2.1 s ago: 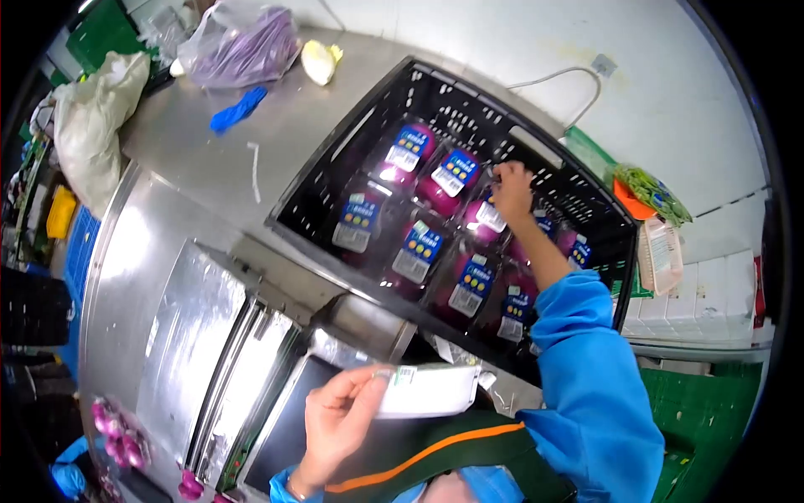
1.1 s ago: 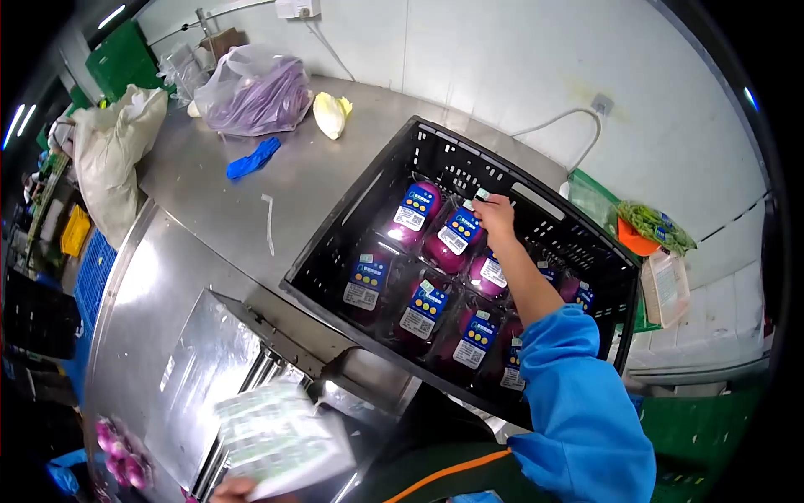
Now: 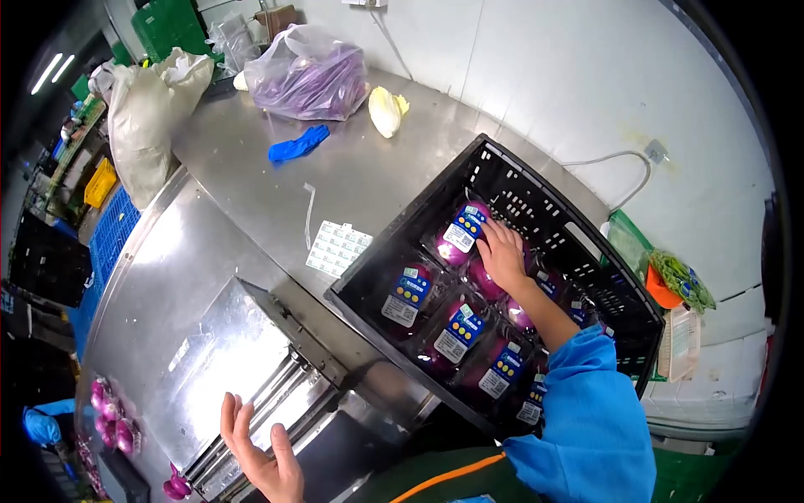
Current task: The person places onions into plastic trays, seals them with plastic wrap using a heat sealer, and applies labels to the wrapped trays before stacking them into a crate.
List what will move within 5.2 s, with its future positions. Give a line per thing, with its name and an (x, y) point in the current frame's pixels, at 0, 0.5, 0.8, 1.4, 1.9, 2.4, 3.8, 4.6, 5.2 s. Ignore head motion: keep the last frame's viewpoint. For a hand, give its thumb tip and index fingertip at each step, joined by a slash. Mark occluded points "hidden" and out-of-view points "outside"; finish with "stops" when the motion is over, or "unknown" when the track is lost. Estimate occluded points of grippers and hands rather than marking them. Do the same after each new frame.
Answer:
clear tray of two red onions: outside outside outside outside (169, 453) (212, 390) (212, 390) (277, 497) (303, 473)
clear plastic wrap: hidden hidden hidden hidden hidden (227, 461) (184, 390) outside (279, 489)
left hand: (273, 429)/(246, 407) outside outside outside (170, 499)/(158, 486) (191, 475)/(182, 463) (142, 390)/(157, 382) outside/(216, 492) outside
right hand: (482, 242)/(486, 228) (481, 288)/(473, 286) (342, 490)/(344, 452) outside (170, 470)/(160, 455) (254, 406)/(248, 391) (169, 346)/(173, 346) (255, 487)/(243, 475) (338, 450)/(345, 465)

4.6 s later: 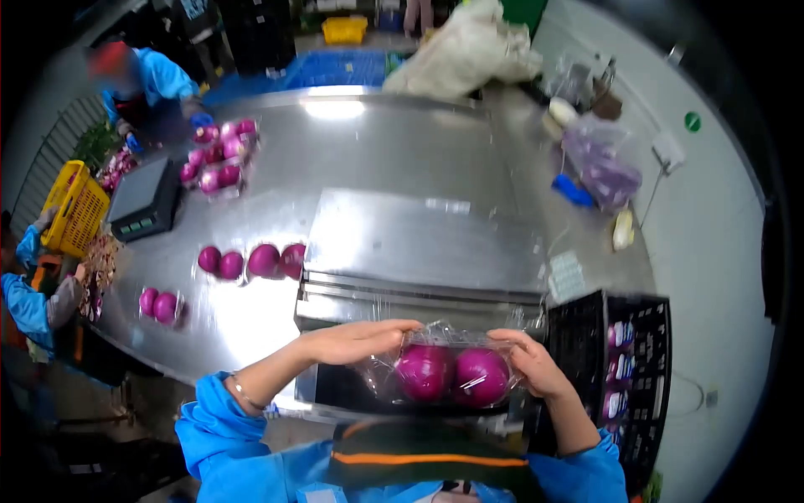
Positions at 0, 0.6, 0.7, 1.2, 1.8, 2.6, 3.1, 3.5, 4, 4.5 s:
clear tray of two red onions: (452, 375) (439, 376) (427, 403) (412, 461) (651, 389) (632, 337) (632, 334) (632, 332) stops
clear tray of two red onions: (220, 263) (220, 263) (220, 263) (220, 263) (220, 263) (220, 263) (220, 263) (204, 270) (407, 225) (429, 239)
clear plastic wrap: (446, 352) (430, 371) (423, 400) hidden hidden hidden hidden hidden hidden hidden
left hand: (400, 334)/(413, 321) (352, 350)/(358, 362) (330, 373)/(337, 386) (394, 404)/(411, 405) (576, 402)/(586, 383) (245, 314)/(228, 311) (200, 280)/(196, 274) (190, 304)/(185, 300) (359, 244)/(358, 228) (417, 253)/(404, 204)
right hand: (507, 348)/(491, 332) (513, 378)/(505, 393) (519, 393)/(513, 409) (440, 439)/(438, 427) (673, 374)/(664, 363) (652, 342)/(657, 333) (635, 284)/(642, 274) (495, 230)/(489, 225) (429, 240)/(446, 211) (444, 260)/(463, 228)

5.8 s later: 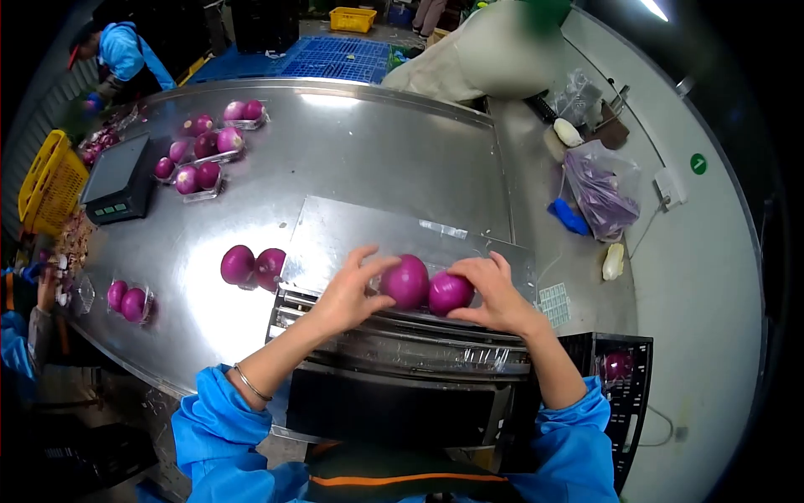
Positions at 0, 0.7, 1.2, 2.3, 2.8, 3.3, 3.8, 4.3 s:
clear tray of two red onions: (427, 288) (433, 287) (433, 287) (426, 387) (408, 415) (387, 458) (397, 473) (603, 442)
clear plastic wrap: hidden (418, 353) (416, 396) (433, 371) (404, 409) (386, 456) hidden hidden
left hand: (392, 299)/(396, 258) (341, 340)/(324, 335) (290, 400)/(279, 412) (390, 354)/(402, 337) (341, 388)/(343, 396) (314, 439)/(324, 448) (416, 436)/(430, 435) (542, 430)/(550, 409)
right hand: (455, 315)/(454, 271) (496, 360)/(510, 361) (523, 418)/(533, 433) (495, 361)/(472, 347) (478, 416)/(465, 416) (458, 456)/(449, 465) (466, 477)/(446, 461) (637, 436)/(625, 427)

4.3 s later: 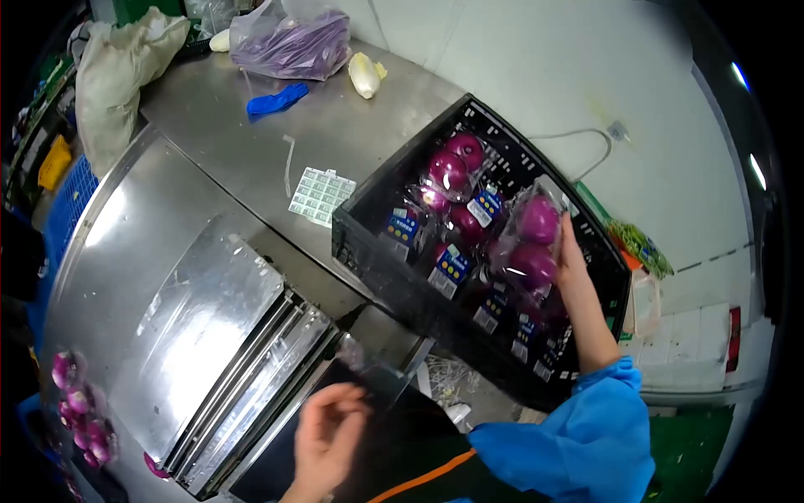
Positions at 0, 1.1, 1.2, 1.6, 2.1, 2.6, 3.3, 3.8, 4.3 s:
clear tray of two red onions: (534, 244) (475, 192) (486, 213) stops
clear tray of two red onions: (156, 465) (156, 465) (154, 467) (158, 477) (103, 474) (160, 380) (155, 382) (173, 361) (171, 365)
left hand: (359, 422)/(345, 389) (168, 483)/(165, 481) (164, 482)/(165, 480) (178, 491)/(177, 490) (123, 496)/(114, 484) (172, 439)/(148, 421) (166, 407)/(130, 372) (165, 430)/(132, 410) (193, 485)/(181, 483)
right hand: (566, 210)/(538, 213) (456, 206)/(465, 169) (401, 240)/(409, 190) (179, 434)/(145, 408) (99, 420)/(114, 420) (211, 348)/(201, 311) (177, 388)/(149, 332) (205, 338)/(205, 317) (288, 345)/(291, 331)

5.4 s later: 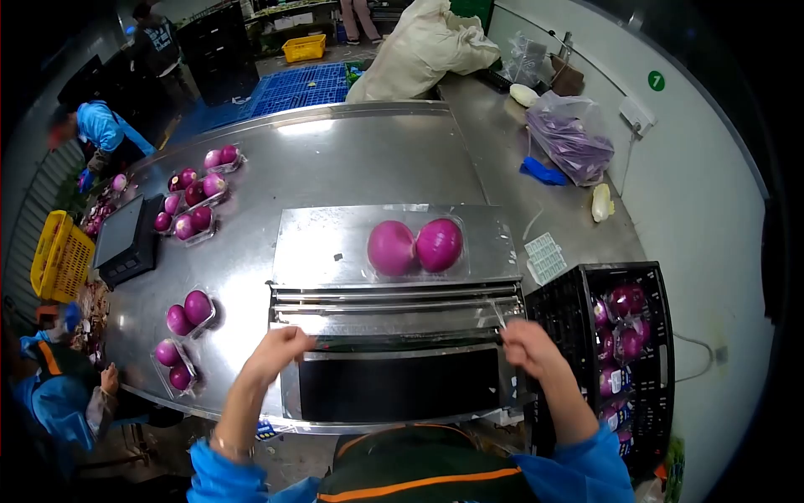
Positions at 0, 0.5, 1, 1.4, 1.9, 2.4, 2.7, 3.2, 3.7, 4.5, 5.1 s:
clear tray of two red onions: (415, 246) (415, 246) (412, 255) (405, 395) (414, 399) (414, 449) (435, 458) (639, 409) (639, 381) hidden hidden
clear plastic wrap: (408, 329) (414, 206) (408, 251) (404, 374) (412, 396) hidden hidden hidden hidden hidden hidden
left hand: (316, 341)/(307, 351) (350, 166)/(370, 179) (360, 222)/(378, 233) (340, 383)/(351, 384) (307, 380)/(320, 390) (387, 439)/(392, 433) (433, 407)/(449, 401) (560, 379)/(569, 353) (404, 315)/(397, 295) (161, 377)/(159, 381) (175, 392)/(169, 386)
right hand: (502, 331)/(511, 341) (479, 173)/(468, 179) (453, 220)/(437, 233) (456, 367)/(447, 357) (505, 377)/(504, 394) (439, 436)/(444, 435) (512, 475)/(484, 429) (670, 397)/(659, 388) (662, 366)/(650, 360) (521, 287)/(533, 271) (239, 323)/(232, 317)

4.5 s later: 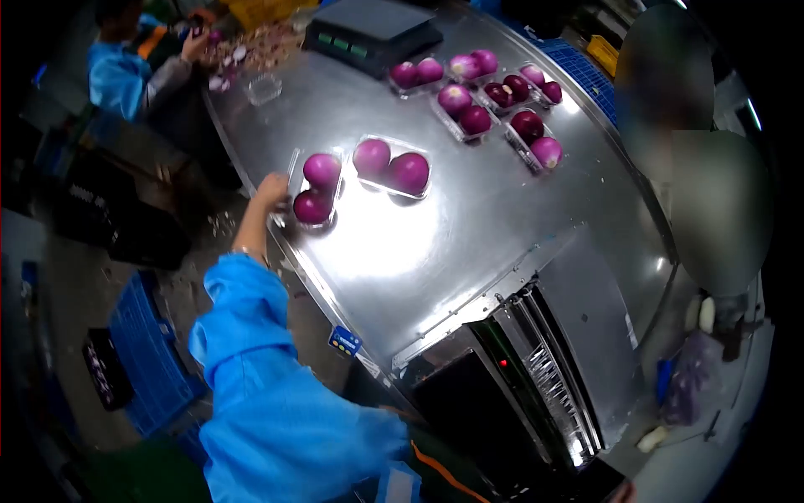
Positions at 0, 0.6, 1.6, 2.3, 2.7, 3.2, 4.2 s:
clear tray of two red onions: (317, 189) (338, 207) (624, 385) (626, 383) (626, 383) (622, 386) (494, 464)
clear plastic wrap: hidden hidden (583, 412) (575, 436) (686, 392) (628, 387) (504, 465)
left hand: (283, 180)/(275, 178) (303, 232)/(300, 217) (627, 357)/(618, 337) (549, 392)/(535, 397) (709, 309)/(702, 337) (653, 355)/(635, 355) (473, 393)/(467, 405)
right hand: (624, 476)/(631, 471) (548, 342)/(548, 328) (615, 424)/(616, 425) (583, 476)/(575, 492) (700, 428)/(695, 431) (649, 393)/(639, 381) (530, 499)/outside

